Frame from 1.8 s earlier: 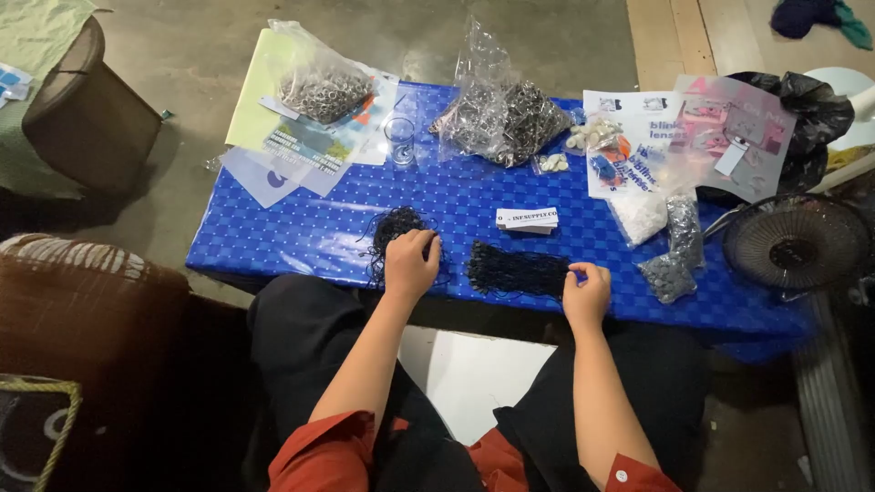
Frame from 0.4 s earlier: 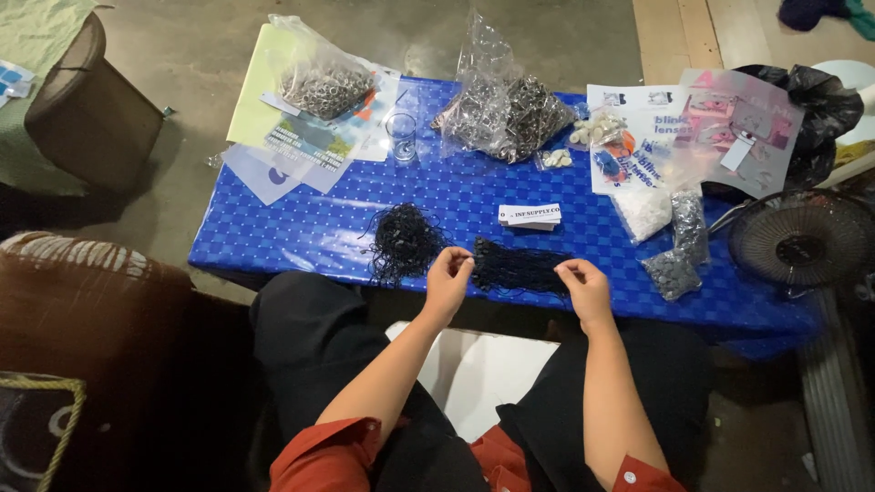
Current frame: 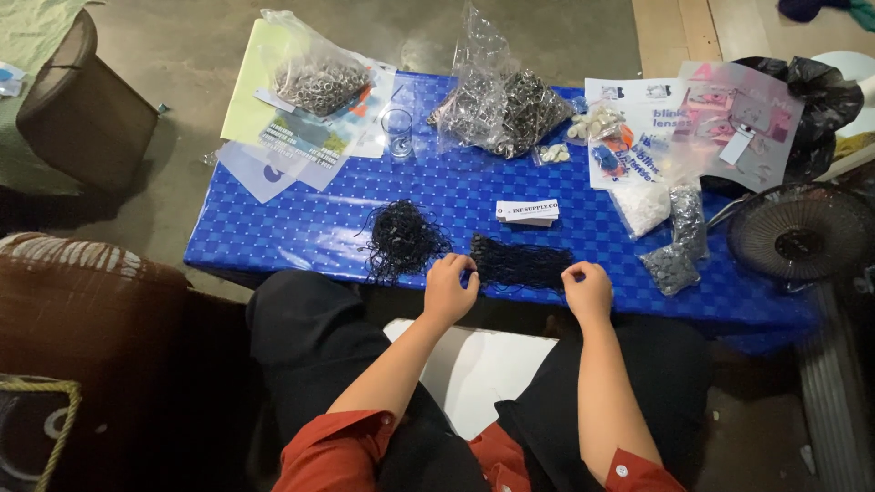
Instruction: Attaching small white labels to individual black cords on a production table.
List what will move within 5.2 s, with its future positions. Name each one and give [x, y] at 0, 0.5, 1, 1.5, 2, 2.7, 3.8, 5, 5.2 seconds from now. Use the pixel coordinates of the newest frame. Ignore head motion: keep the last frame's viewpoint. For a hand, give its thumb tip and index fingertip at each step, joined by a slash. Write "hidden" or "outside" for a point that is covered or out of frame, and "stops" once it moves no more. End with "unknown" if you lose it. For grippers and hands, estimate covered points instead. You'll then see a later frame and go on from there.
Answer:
thin black cord: hidden hidden hidden hidden [448, 257] [485, 276] [519, 261] hidden hidden
left hand: [475, 277]/[474, 272] [442, 269]/[448, 261] [439, 264]/[441, 251] [445, 268]/[442, 264] [447, 265]/[447, 251] [474, 275]/[481, 269] [469, 270]/[470, 258] [450, 278]/[453, 271] [448, 273]/[450, 268]
right hand: [564, 275]/[565, 277] [569, 275]/[569, 274] [568, 275]/[567, 273] [559, 270]/[555, 266] [502, 281]/[494, 280] [492, 281]/[488, 280] [561, 271]/[565, 270] stops

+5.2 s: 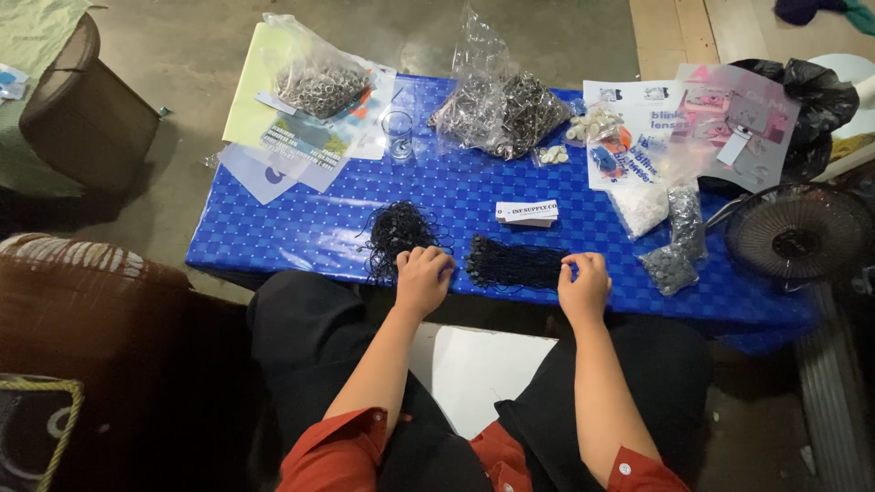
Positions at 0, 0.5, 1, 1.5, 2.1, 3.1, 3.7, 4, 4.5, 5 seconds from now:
thin black cord: [447, 264] [482, 273] [488, 281] [474, 264] [521, 255] hidden hidden hidden hidden hidden
thin black cord: hidden hidden hidden hidden hidden hidden [447, 251] [476, 274] [496, 260] [527, 251]
left hand: [449, 273]/[450, 268] [488, 286]/[494, 277] [488, 284]/[490, 279] [438, 245]/[436, 244] [475, 253]/[474, 252] [430, 269]/[433, 265] [446, 252]/[446, 250] [471, 282]/[473, 279] [456, 260]/[459, 257] [480, 248]/[480, 245]
right hand: [566, 267]/[564, 266] [483, 294]/[479, 261] [481, 296]/[476, 280] [512, 280]/[506, 278] [568, 262]/[571, 264] [567, 266]/[570, 260] [538, 269]/[538, 255] [478, 286]/[475, 261] [531, 268]/[529, 267] [573, 263]/[573, 261]

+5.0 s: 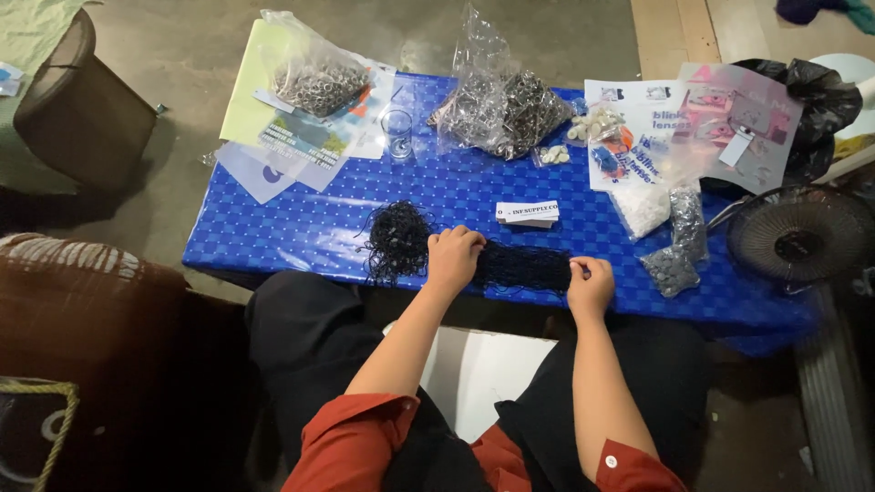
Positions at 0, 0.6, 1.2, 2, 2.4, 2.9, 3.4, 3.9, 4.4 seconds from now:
thin black cord: hidden hidden hidden hidden hidden [427, 255] [508, 283] [524, 262] [522, 254]
left hand: [479, 248]/[479, 245] [447, 249]/[451, 245] [445, 267]/[445, 267] [438, 270]/[442, 269] [428, 260]/[432, 258] [425, 259]/[431, 254] [509, 298]/[513, 292] [483, 268]/[488, 263] [477, 254]/[477, 251]
right hand: [573, 264]/[573, 262] [575, 265]/[576, 258] [562, 264]/[555, 259] [491, 275]/[488, 277] [505, 269]/[500, 274] [522, 266]/[514, 269] [515, 266]/[509, 271] [565, 262]/[562, 263] [568, 267]/[568, 267]

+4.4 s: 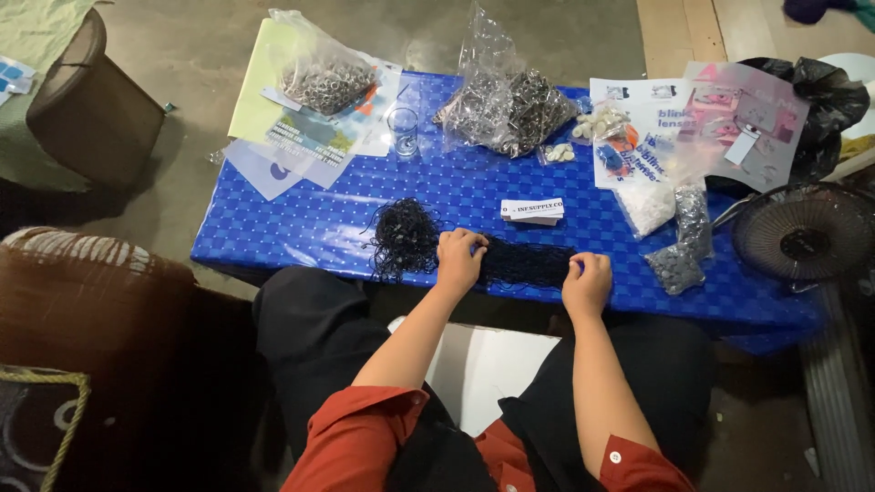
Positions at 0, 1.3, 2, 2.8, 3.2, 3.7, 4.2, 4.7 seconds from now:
thin black cord: hidden [493, 276] [509, 252] [525, 241] hidden hidden hidden hidden
thin black cord: hidden hidden hidden hidden hidden hidden [414, 231] [440, 246]
left hand: [483, 250]/[483, 247] [494, 286]/[500, 280] [470, 253]/[476, 249] [477, 237]/[478, 235] [452, 224]/[457, 217] [415, 243]/[412, 238] [413, 238]/[417, 230] [426, 243]/[425, 239]
right hand: [573, 264]/[573, 263] [482, 294]/[483, 253] [548, 258]/[542, 256] [573, 252]/[574, 251] [581, 251]/[582, 244] [583, 256]/[582, 249] [585, 257]/[581, 249] [456, 257]/[451, 250]

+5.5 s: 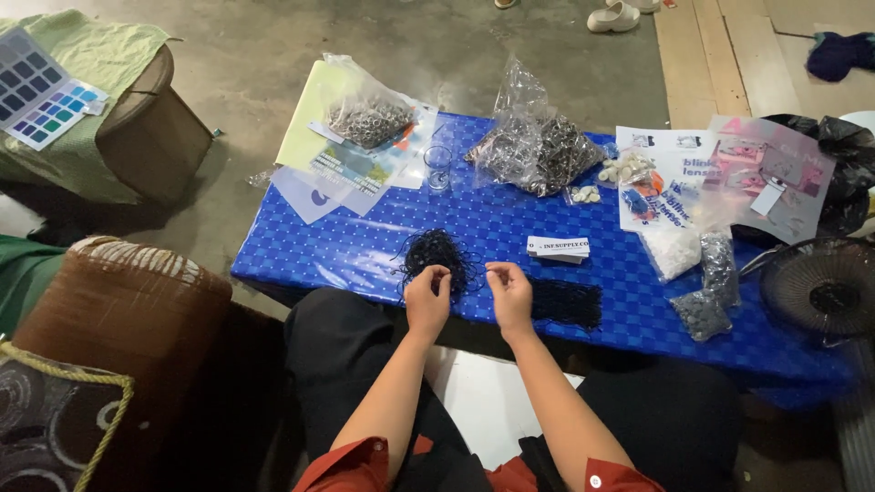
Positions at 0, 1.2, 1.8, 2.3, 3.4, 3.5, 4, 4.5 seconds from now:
thin black cord: [466, 269] [471, 278] [461, 268] [499, 265] [549, 283] hidden hidden hidden
left hand: [446, 278]/[448, 275] [447, 266]/[452, 265] [411, 259]/[416, 255] [447, 267]/[448, 261] [492, 276]/[500, 272] [483, 272]/[492, 265] [466, 276]/[473, 271] [467, 290]/[466, 284]
right hand: [490, 273]/[488, 269] [496, 287]/[494, 289] [512, 282]/[508, 283] [556, 272]/[553, 272] [602, 297]/[599, 296] stops

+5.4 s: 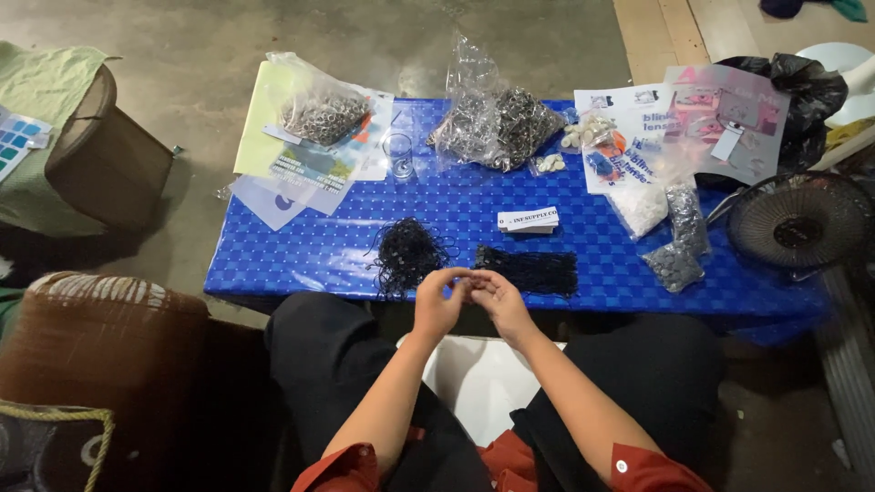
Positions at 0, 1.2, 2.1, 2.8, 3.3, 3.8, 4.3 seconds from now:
thin black cord: [468, 277] [516, 265] [531, 260] [507, 260] [524, 252] [525, 259] hidden
left hand: [466, 282]/[472, 276] [467, 273]/[469, 267] [493, 265]/[496, 263] [503, 259]/[505, 255] [478, 255]/[483, 248] [475, 263]/[480, 257] [433, 271]/[439, 264]
right hand: [469, 294]/[468, 272] [565, 267]/[562, 264] [566, 272]/[562, 268] [509, 265]/[507, 266] [569, 258]/[565, 258] [571, 268]/[568, 264] [579, 265]/[577, 256]

